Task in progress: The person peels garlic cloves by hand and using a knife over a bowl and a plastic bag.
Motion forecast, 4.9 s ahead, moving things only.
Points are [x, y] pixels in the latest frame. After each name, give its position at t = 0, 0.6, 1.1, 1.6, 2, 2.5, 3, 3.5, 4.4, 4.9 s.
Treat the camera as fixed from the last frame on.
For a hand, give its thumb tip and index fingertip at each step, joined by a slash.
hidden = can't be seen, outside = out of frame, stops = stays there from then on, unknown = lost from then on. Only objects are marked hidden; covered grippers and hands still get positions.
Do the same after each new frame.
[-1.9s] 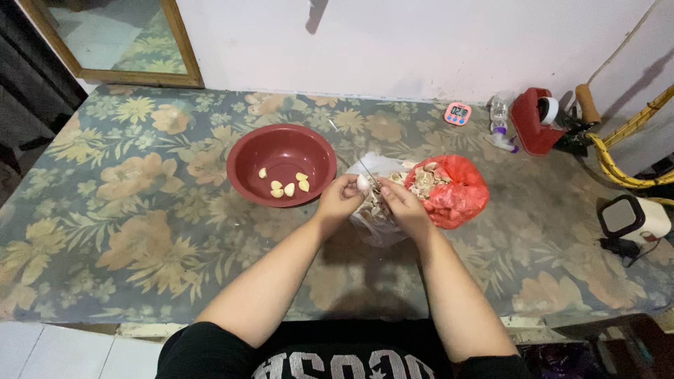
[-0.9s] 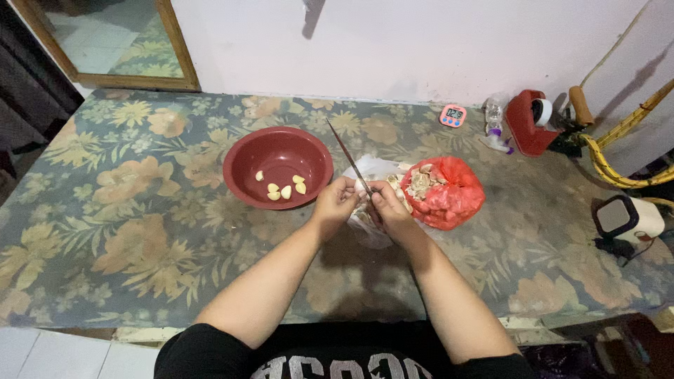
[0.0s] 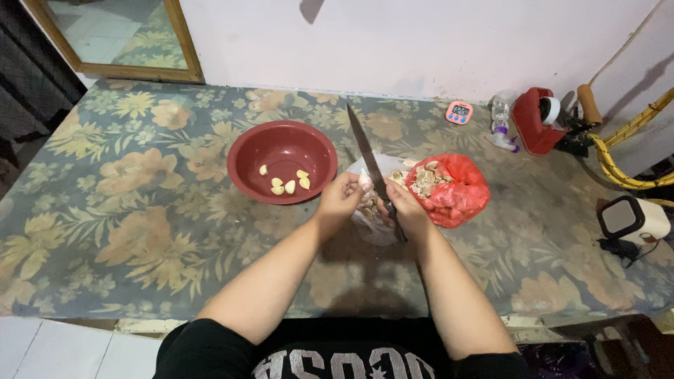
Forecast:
long kitchen knife: [372, 165] [366, 163] [369, 164] [369, 162] [371, 161] [373, 159] [367, 163] [368, 170] [373, 164] [388, 158]
large garlic clove: [364, 182] [365, 182] [366, 182] [366, 180] [364, 180] [360, 179] [357, 181] [359, 182] [348, 172] [281, 160]
left hand: [366, 186]/[367, 184] [367, 186]/[366, 182] [365, 187]/[367, 184] [364, 184]/[367, 181] [357, 183]/[360, 171] [362, 184]/[364, 179] [360, 185]/[358, 174] [361, 187]/[357, 175] [350, 180]/[346, 164] [330, 170]/[322, 158]
right hand: [391, 185]/[371, 182] [386, 186]/[369, 181] [389, 185]/[372, 182] [388, 185]/[370, 183] [388, 182]/[371, 179] [389, 181]/[376, 188] [385, 185]/[374, 189] [387, 185]/[377, 188] [389, 183]/[380, 180] [388, 186]/[386, 189]

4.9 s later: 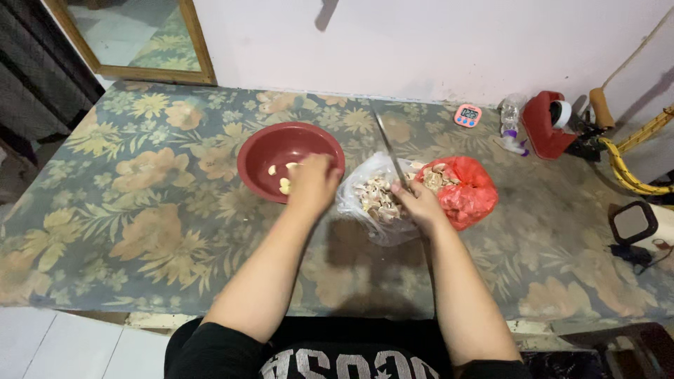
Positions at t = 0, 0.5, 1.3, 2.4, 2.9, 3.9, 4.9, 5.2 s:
long kitchen knife: [395, 161] [406, 164] [387, 178] [386, 169] [379, 163] [358, 173] [365, 165] [365, 174]
small garlic clove: hidden hidden hidden [369, 194] [372, 189] [361, 187] [367, 185] [348, 170]
left hand: [338, 172]/[330, 160] [383, 233]/[388, 221] [382, 217]/[379, 193] [369, 200]/[369, 188] [369, 190]/[372, 187] [367, 190]/[367, 184] [369, 190]/[364, 187] [349, 171]/[352, 178]
right hand: [395, 188]/[393, 191] [408, 193]/[413, 192] [395, 200]/[398, 191] [393, 193]/[395, 189] [379, 197]/[380, 193] [380, 199]/[375, 182] [389, 192]/[376, 185] [385, 196]/[379, 181]

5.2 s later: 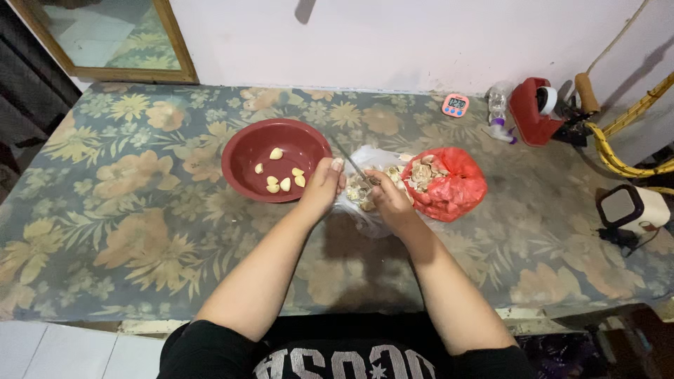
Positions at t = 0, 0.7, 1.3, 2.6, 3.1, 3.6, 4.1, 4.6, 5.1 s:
long kitchen knife: [354, 167] [378, 154] [365, 179] [379, 152] [343, 168] [341, 170] [361, 174] [370, 160] [361, 175]
small garlic clove: [337, 164] [369, 181] [365, 190] [352, 179] [353, 183] [353, 185] [372, 197] [367, 183] [360, 183]
left hand: [338, 165]/[341, 172] [361, 193]/[366, 179] [367, 193]/[370, 188] [352, 178]/[354, 174] [355, 185]/[351, 183] [355, 188]/[354, 182] [377, 202]/[376, 197] [365, 191]/[368, 176] [358, 188]/[357, 178]
right hand: [375, 190]/[368, 174] [372, 188]/[371, 181] [366, 195]/[370, 195] [396, 173]/[389, 190] [371, 193]/[363, 177] [370, 193]/[363, 181] [373, 182]/[366, 180] [388, 179]/[372, 184] [375, 186]/[363, 181]

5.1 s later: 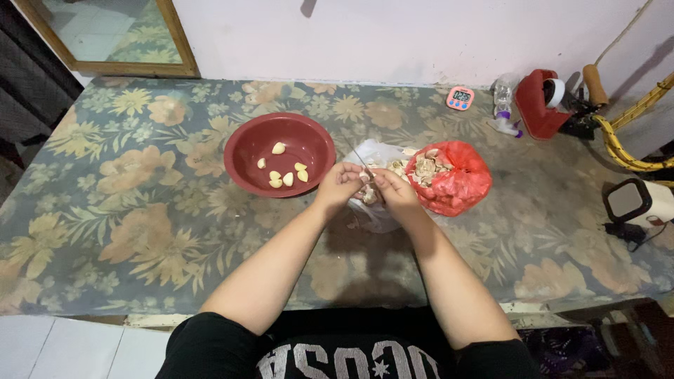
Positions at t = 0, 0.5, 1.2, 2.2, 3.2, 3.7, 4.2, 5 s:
long kitchen knife: [364, 167] [380, 146] [368, 164] [361, 149] [358, 151] [385, 149] [411, 143] [418, 142]
small garlic clove: [363, 176] [367, 180] [362, 169] [363, 172] [358, 175] [306, 152] [310, 176] [310, 176]
left hand: [361, 181]/[361, 171] [365, 188]/[372, 176] [359, 176]/[361, 166] [364, 175]/[358, 169] [360, 181]/[359, 167] [311, 151]/[309, 144] [375, 200]/[379, 193] [381, 215]/[390, 211]
right hand: [378, 179]/[367, 174] [391, 166]/[380, 165] [383, 175]/[372, 163] [383, 173]/[368, 169] [381, 174]/[366, 171] [398, 165]/[392, 186] [422, 155]/[410, 166] [429, 155]/[407, 153]

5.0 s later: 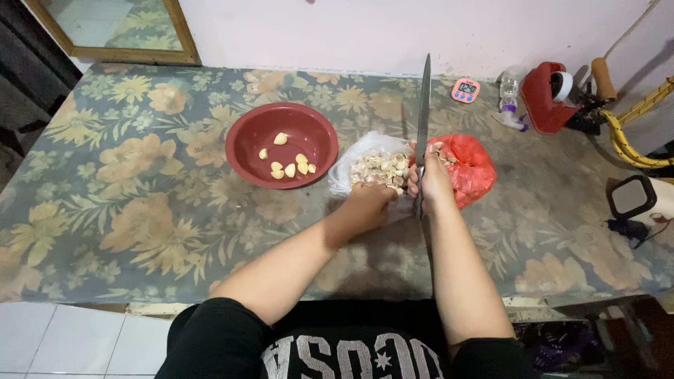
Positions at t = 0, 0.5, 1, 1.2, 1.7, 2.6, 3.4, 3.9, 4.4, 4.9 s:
long kitchen knife: [422, 135] [421, 132] [416, 132] [415, 131] [417, 131] [403, 131] [351, 150] [355, 145] [364, 141] [365, 139]
left hand: [383, 208]/[392, 204] [364, 198]/[372, 183] [347, 189]/[357, 178] [342, 184]/[348, 176] [390, 201]/[390, 197] [372, 173]/[374, 165] [362, 166]/[361, 166] [364, 170]/[360, 169] [370, 175]/[367, 170] [364, 168]/[364, 160]
right hand: [433, 147]/[411, 145] [428, 148]/[410, 145] [428, 147]/[408, 150] [426, 147]/[407, 150] [427, 147]/[408, 148] [416, 149]/[398, 153] [378, 176]/[369, 163] [380, 172]/[370, 170] [384, 167]/[377, 174] [384, 169]/[380, 172]

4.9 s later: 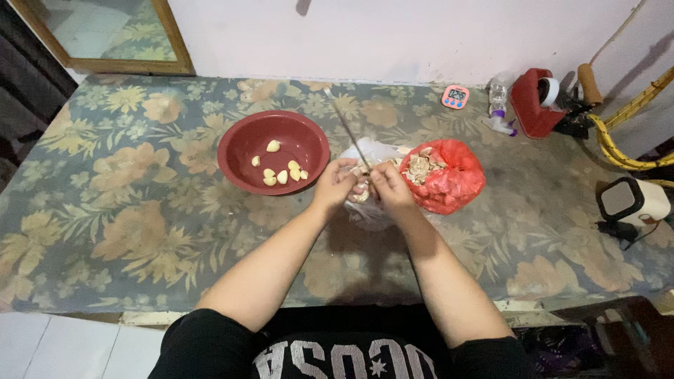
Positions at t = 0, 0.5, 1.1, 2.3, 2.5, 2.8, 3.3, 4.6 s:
long kitchen knife: [355, 145] [349, 147] [367, 141] [350, 150] [352, 148] [355, 148] [346, 168] [352, 151]
left hand: [355, 174]/[355, 166] [354, 177]/[356, 180] [358, 183]/[359, 180] [354, 172]/[356, 177] [354, 172]/[357, 177] [357, 175]/[359, 180] [347, 177]/[354, 182] [357, 178]/[353, 170]
right hand: [374, 174]/[371, 177] [373, 175]/[369, 183] [382, 166]/[377, 173] [372, 177]/[360, 166] stops

